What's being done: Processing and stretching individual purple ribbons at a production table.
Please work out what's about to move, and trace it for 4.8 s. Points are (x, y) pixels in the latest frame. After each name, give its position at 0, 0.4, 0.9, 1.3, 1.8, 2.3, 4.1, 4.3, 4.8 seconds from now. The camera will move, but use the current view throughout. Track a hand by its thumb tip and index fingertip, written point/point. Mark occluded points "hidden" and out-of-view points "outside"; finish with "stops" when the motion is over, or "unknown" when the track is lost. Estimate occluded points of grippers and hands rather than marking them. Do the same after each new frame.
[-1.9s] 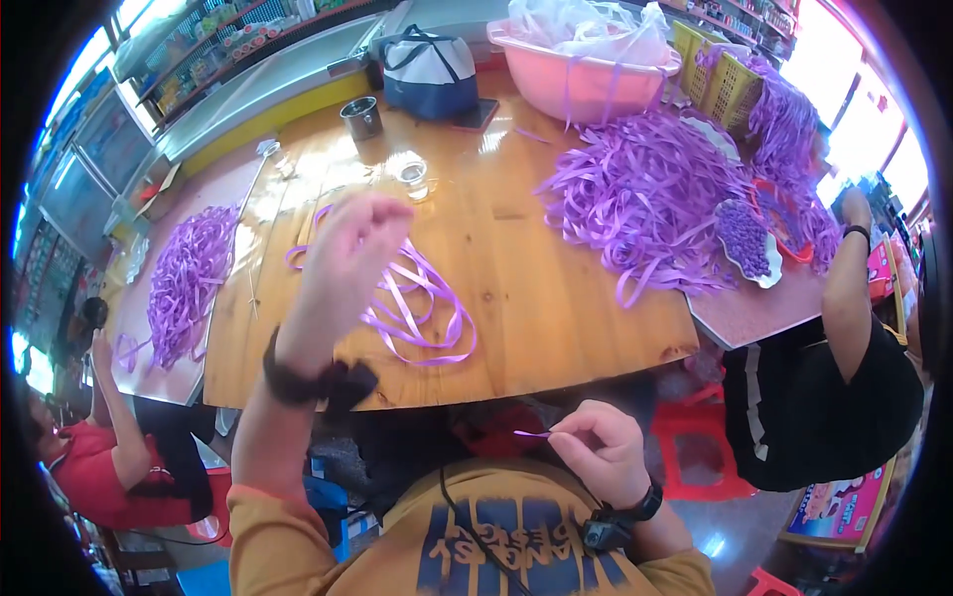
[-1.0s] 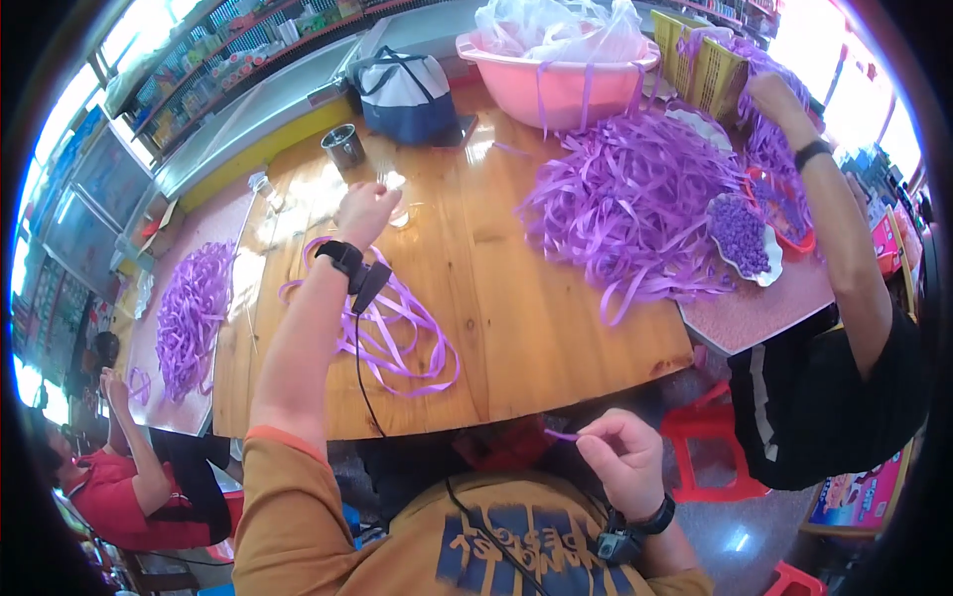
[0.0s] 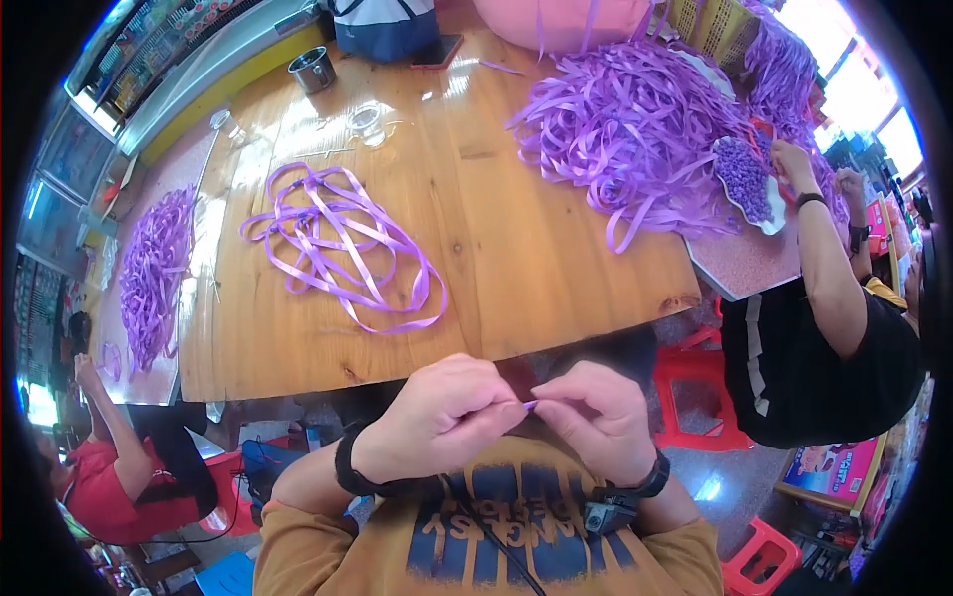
purple ribbon with clasp beads: (529, 405) (530, 406) (537, 424) (529, 412) (529, 415) (548, 416) (535, 413) stops
left hand: (514, 411)/(508, 410) (521, 401)/(521, 392) (524, 426)/(523, 426) (537, 427)/(532, 419) (523, 427)/(521, 416) (530, 412)/(540, 405) (515, 416)/(518, 411) (509, 415)/(512, 410) (507, 415)/(511, 392)
right hand: (545, 405)/(543, 391) (536, 421)/(533, 404) (546, 426)/(542, 410) (545, 424)/(540, 406) (543, 420)/(540, 405) (553, 413)/(560, 400) (534, 419)/(542, 403) (532, 420)/(538, 406) (547, 424)/(554, 397)

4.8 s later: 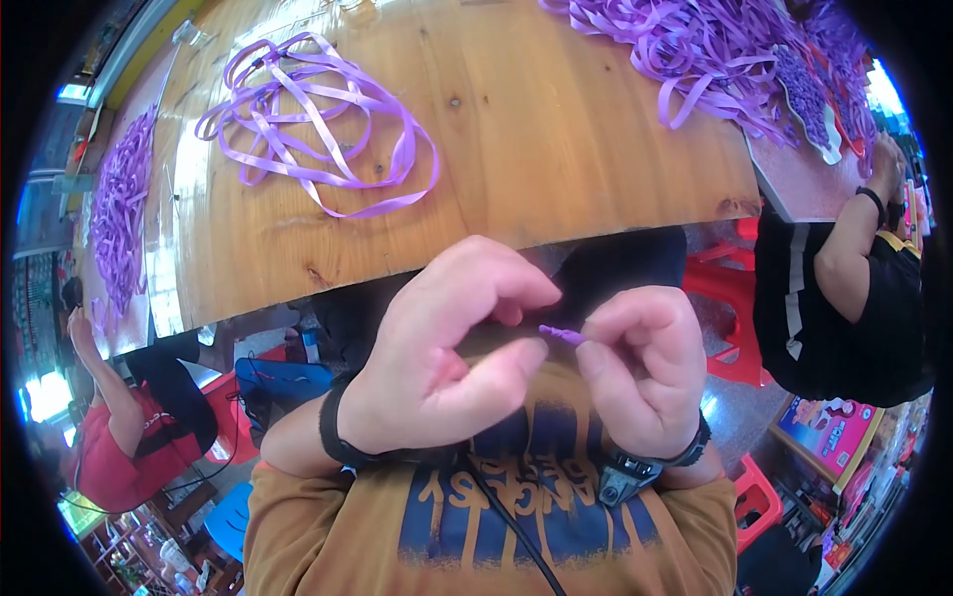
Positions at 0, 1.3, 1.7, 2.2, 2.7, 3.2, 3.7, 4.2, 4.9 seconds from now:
purple ribbon with clasp beads: (563, 335) (582, 336) (520, 382) (525, 349) (530, 318) (552, 305) (431, 306) (483, 345) (465, 380)
left hand: (526, 335)/(533, 300) (491, 401)/(519, 366) (518, 401)/(519, 380) (491, 379)/(490, 384) (244, 306)/(255, 301) (125, 324)/(130, 305) (125, 316)/(154, 297) (143, 371)/(157, 349) (206, 351)/(215, 327)
right hand: (581, 350)/(597, 313) (785, 259)/(804, 206) (540, 413)/(520, 356) (512, 389)/(501, 363) (732, 323)/(729, 319) (847, 281)/(827, 280) (855, 276)/(852, 290) (843, 269)/(830, 284) (832, 270)/(814, 250)

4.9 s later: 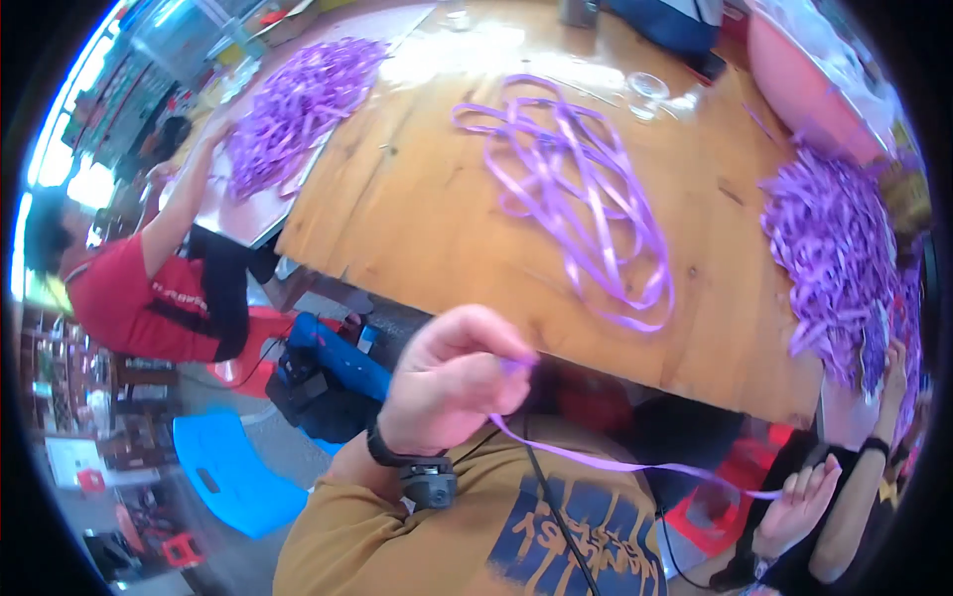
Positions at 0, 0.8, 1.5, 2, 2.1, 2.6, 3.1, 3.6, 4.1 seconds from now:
purple ribbon with clasp beads: (618, 465) (697, 474) (690, 473) (691, 471) (689, 474) (680, 473) (691, 452) (690, 451) (695, 420)
left hand: (488, 363)/(509, 348) (377, 304)/(391, 299) (658, 471)/(676, 443) (668, 473)/(679, 440) (667, 471)/(678, 437) (654, 471)/(667, 442) (663, 459)/(662, 460) (664, 455)/(661, 455) (659, 451)/(656, 452)
right hand: (835, 470)/(829, 454) (815, 529)/(801, 507) (678, 483)/(682, 458) (680, 481)/(684, 462) (666, 490)/(681, 464) (660, 488)/(675, 463) (693, 486)/(709, 441) (709, 469)/(712, 444) (719, 472)/(723, 454)

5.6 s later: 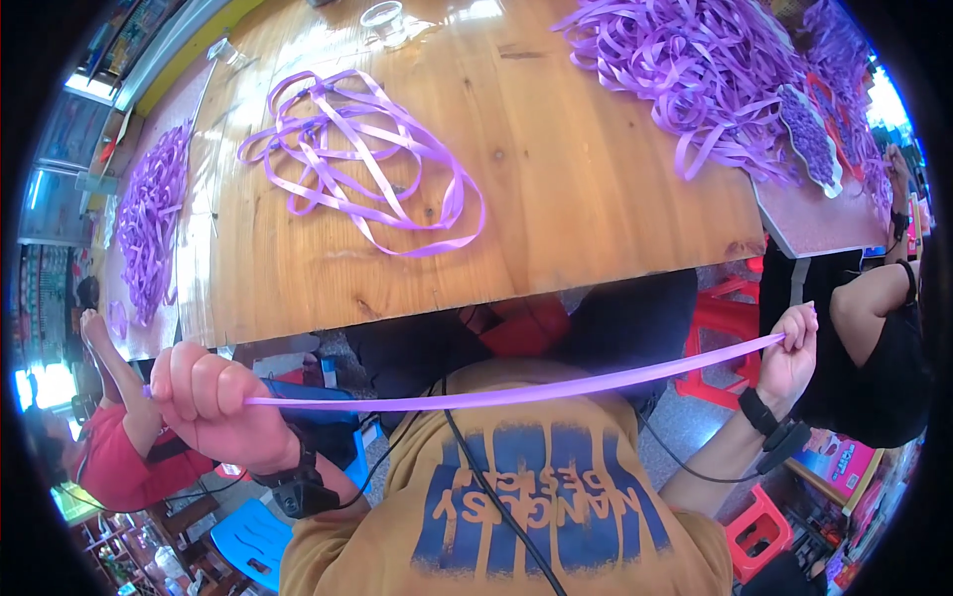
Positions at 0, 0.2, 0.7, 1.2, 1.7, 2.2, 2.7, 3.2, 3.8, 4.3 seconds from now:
purple ribbon with clasp beads: (499, 396) (506, 398) (587, 411) (581, 414) (584, 404) (582, 386) (508, 360) (521, 358) (521, 355) (541, 377)
left hand: (156, 391)/(163, 400) (163, 390)/(172, 398) (559, 420)/(572, 415) (559, 424)/(561, 418) (561, 415)/(567, 408) (568, 416)/(568, 409) (557, 414)/(566, 406) (566, 414)/(570, 395) (541, 414)/(559, 405) (548, 409)/(551, 388)
right hand: (814, 313)/(815, 314) (831, 324)/(827, 317) (642, 405)/(619, 379) (606, 421)/(593, 398) (609, 415)/(599, 387) (596, 416)/(599, 387) (597, 397)/(596, 378) (606, 397)/(601, 365) (587, 411)/(579, 385) (579, 408)/(577, 374)

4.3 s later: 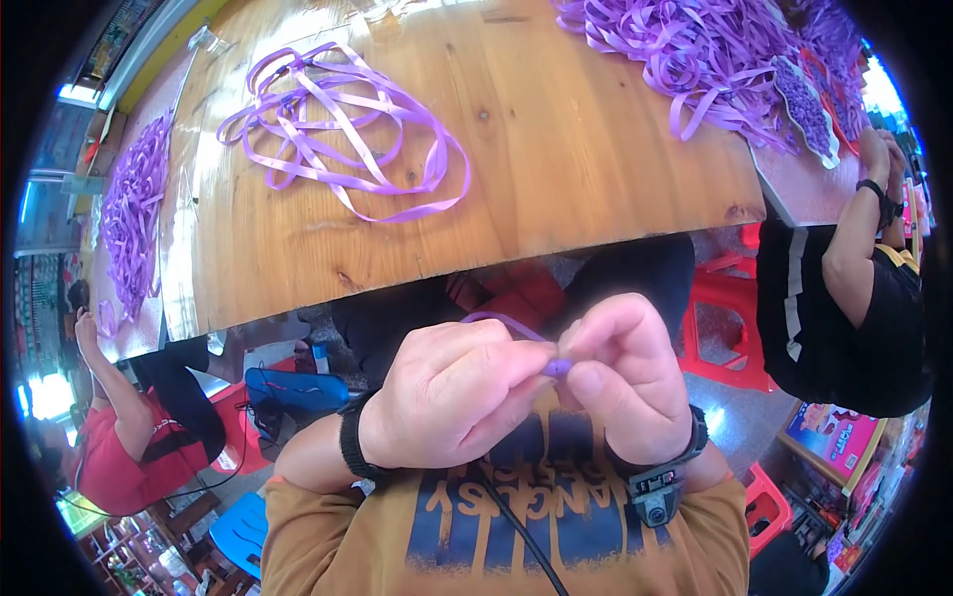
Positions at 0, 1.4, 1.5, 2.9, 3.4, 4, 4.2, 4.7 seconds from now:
purple ribbon with clasp beads: (536, 343) hidden hidden (542, 336) (525, 309) (475, 233) (414, 172) hidden
left hand: (545, 379)/(547, 354) (533, 374)/(536, 373) (532, 369)/(528, 369) (530, 354)/(525, 340) (519, 349)/(512, 341) (201, 232)/(235, 178) (159, 147)/(183, 111) (390, 111)/(401, 84)
right hand: (580, 376)/(576, 338) (561, 348)/(562, 366) (557, 343)/(556, 363) (553, 315)/(549, 345) (527, 325)/(529, 350) (794, 250)/(759, 180) (743, 246)/(699, 156) (679, 289)/(646, 245)

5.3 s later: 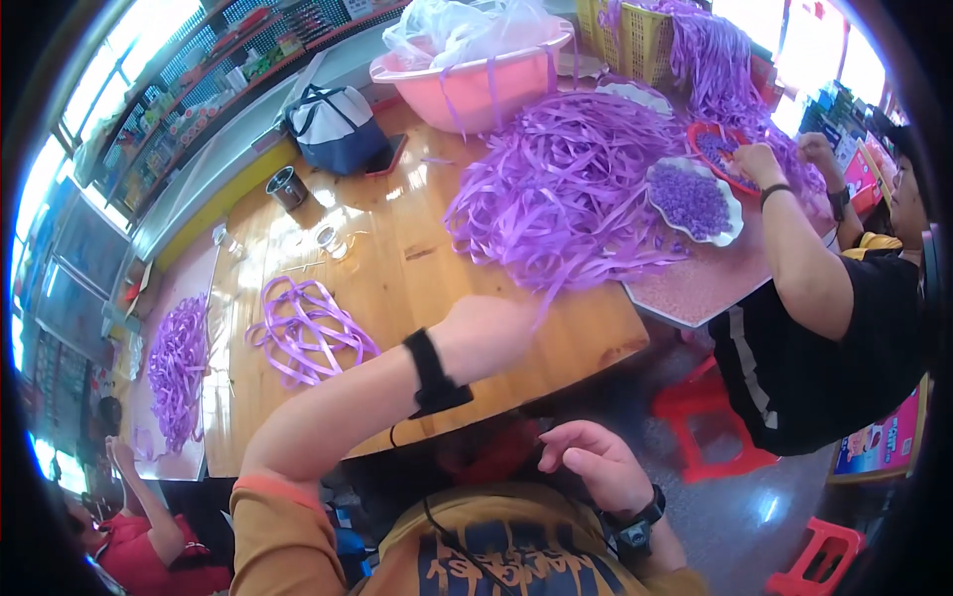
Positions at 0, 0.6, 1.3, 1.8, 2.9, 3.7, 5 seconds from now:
purple ribbon with clasp beads: (548, 301) (496, 407) (440, 482) (433, 462) (452, 484) (440, 485) (458, 478)
left hand: (525, 340)/(526, 324) (423, 486)/(428, 482) (383, 523)/(384, 511) (315, 481)/(324, 477) (438, 491)/(433, 482) (386, 472)/(394, 458) (430, 484)/(433, 487)
right hand: (567, 455)/(549, 437) (491, 474)/(480, 444) (569, 417)/(570, 426) (688, 361)/(679, 384) (461, 499)/(448, 448) (454, 486)/(448, 472) (448, 477)/(441, 458)

